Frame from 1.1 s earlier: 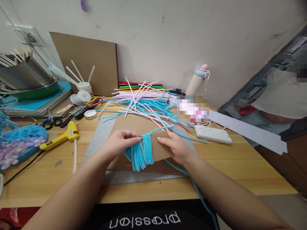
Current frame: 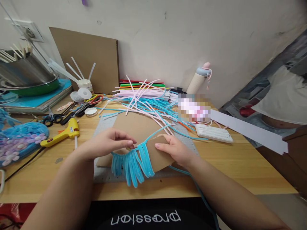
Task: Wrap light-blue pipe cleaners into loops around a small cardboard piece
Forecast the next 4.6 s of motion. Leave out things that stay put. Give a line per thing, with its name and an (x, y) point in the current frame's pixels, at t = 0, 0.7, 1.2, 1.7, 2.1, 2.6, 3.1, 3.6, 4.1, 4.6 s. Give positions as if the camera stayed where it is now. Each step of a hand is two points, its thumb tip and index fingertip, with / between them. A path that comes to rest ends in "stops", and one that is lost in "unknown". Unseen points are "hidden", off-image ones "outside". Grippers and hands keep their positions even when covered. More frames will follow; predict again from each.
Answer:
light-blue looped pipe cleaner bundle: (133, 165) (138, 145) (134, 159) (136, 155) (136, 160) (138, 161) (139, 159) (134, 154) (141, 148) (147, 147)
small brown cardboard piece: (157, 155) (156, 144) (153, 155) (155, 148) (158, 147) (162, 144) (162, 141) (164, 128) stops
left hand: (134, 145)/(139, 145) (142, 137)/(142, 131) (145, 142)/(144, 141) (147, 140)/(143, 145) (148, 139)/(144, 145) (153, 138)/(146, 142) (152, 138)/(142, 142) (145, 134)/(141, 140) (147, 123)/(143, 129) (147, 137)/(148, 136)
right hand: (155, 145)/(152, 145) (158, 137)/(154, 133) (153, 146)/(150, 144) (156, 139)/(151, 137) (156, 134)/(149, 134) (159, 132)/(153, 132) (160, 131)/(156, 133) (168, 120)/(167, 120) (151, 135)/(151, 136) (153, 138)/(149, 138)

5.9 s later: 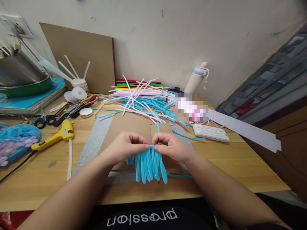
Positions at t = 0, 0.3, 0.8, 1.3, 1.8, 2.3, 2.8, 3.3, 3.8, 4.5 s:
light-blue looped pipe cleaner bundle: (149, 164) (151, 162) (149, 152) (148, 154) (146, 156) (147, 156) (147, 156) (146, 153) (146, 154) (145, 157)
left hand: (149, 147)/(148, 148) (151, 145)/(148, 145) (147, 141)/(146, 137) (151, 142)/(147, 142) (151, 142)/(147, 141) (151, 142)/(147, 142) (152, 143)/(147, 142) (151, 140)/(145, 139) (149, 139)/(145, 138) (151, 141)/(148, 141)
right hand: (155, 148)/(154, 149) (153, 146)/(152, 145) (157, 137)/(156, 137) (153, 141)/(151, 140) (152, 144)/(151, 141) (152, 144)/(151, 141) (152, 143)/(152, 144) (154, 138)/(152, 137) (153, 143)/(152, 142) (151, 145)/(151, 144)

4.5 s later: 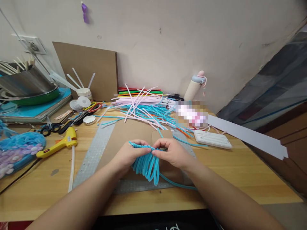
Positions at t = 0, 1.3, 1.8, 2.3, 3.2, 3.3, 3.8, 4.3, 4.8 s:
light-blue looped pipe cleaner bundle: (146, 164) (145, 159) (146, 160) (145, 162) (144, 158) (143, 158) (144, 157) (147, 163) (148, 165)
left hand: (152, 149)/(149, 148) (149, 145)/(145, 144) (150, 146)/(146, 145) (150, 147)/(147, 146) (148, 143)/(144, 142) (148, 143)/(144, 143) (137, 134)/(135, 127) (148, 150)/(150, 149) (150, 153)/(149, 155)
right hand: (153, 152)/(153, 151) (156, 147)/(154, 146) (153, 148)/(153, 149) (153, 151)/(153, 153) (154, 147)/(153, 147) (153, 149)/(153, 148) (154, 152)/(153, 151) (151, 154)/(152, 150) (158, 154)/(152, 152)

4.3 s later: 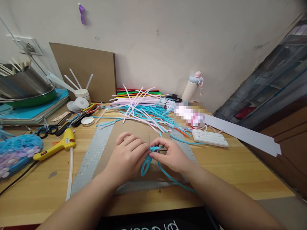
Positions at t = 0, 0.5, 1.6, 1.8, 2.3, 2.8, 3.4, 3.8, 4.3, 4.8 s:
light-blue looped pipe cleaner bundle: (146, 162) (147, 164) (142, 159) (144, 159) (142, 158) (143, 156) (140, 151) (139, 149) (142, 155) (146, 161)
left hand: (147, 150)/(149, 148) (149, 152)/(148, 155) (144, 142)/(140, 145) (144, 141)/(140, 145) (144, 141)/(141, 146) (143, 140)/(140, 144) (139, 135)/(137, 140) (137, 134)/(136, 137) (144, 142)/(142, 143) (147, 144)/(145, 146)
right hand: (150, 154)/(151, 150) (157, 154)/(151, 152) (152, 153)/(148, 150) (157, 151)/(148, 151) (153, 153)/(149, 152) (152, 152)/(152, 151) (152, 161)/(150, 155) (151, 161)/(149, 158) (153, 156)/(159, 157) (153, 152)/(150, 149)

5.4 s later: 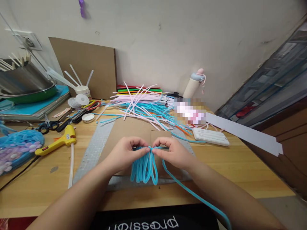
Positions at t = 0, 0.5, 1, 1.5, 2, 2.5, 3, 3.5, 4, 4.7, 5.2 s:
light-blue looped pipe cleaner bundle: (144, 167) (143, 166) (143, 166) (142, 156) (138, 162) (137, 159) (132, 153) (137, 155) stops
left hand: (149, 150)/(148, 152) (150, 150)/(148, 151) (150, 150)/(150, 150) (143, 137)/(143, 135) (143, 139)/(142, 145) (142, 134)/(139, 145) (141, 133)/(141, 144) (142, 132)/(140, 141) (141, 133)/(140, 140) (141, 133)/(141, 140) (141, 134)/(139, 142)
right hand: (153, 150)/(153, 151) (152, 152)/(151, 150) (152, 152)/(151, 153) (160, 141)/(160, 152) (143, 161)/(141, 152) (152, 158)/(147, 147) (152, 153)/(149, 148) (152, 153)/(150, 147) (150, 155)/(149, 156) (145, 153)/(148, 160) (144, 155)/(150, 163)

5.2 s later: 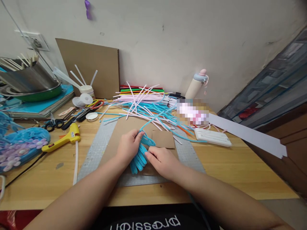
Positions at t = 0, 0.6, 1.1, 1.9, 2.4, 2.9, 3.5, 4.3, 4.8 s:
left hand: (143, 133)/(141, 140) (142, 131)/(140, 139) (143, 130)/(141, 139) (144, 131)/(145, 139) (144, 130)/(145, 137) (145, 133)/(145, 139) (144, 134)/(144, 137) (140, 132)/(140, 134) (141, 131)/(142, 134)
right hand: (146, 154)/(152, 161) (148, 152)/(153, 159) (153, 141)/(153, 136) (156, 144)/(154, 146) (153, 152)/(150, 149) (151, 150)/(154, 154) (147, 153)/(152, 158) (147, 152)/(150, 157) (147, 150)/(150, 157)

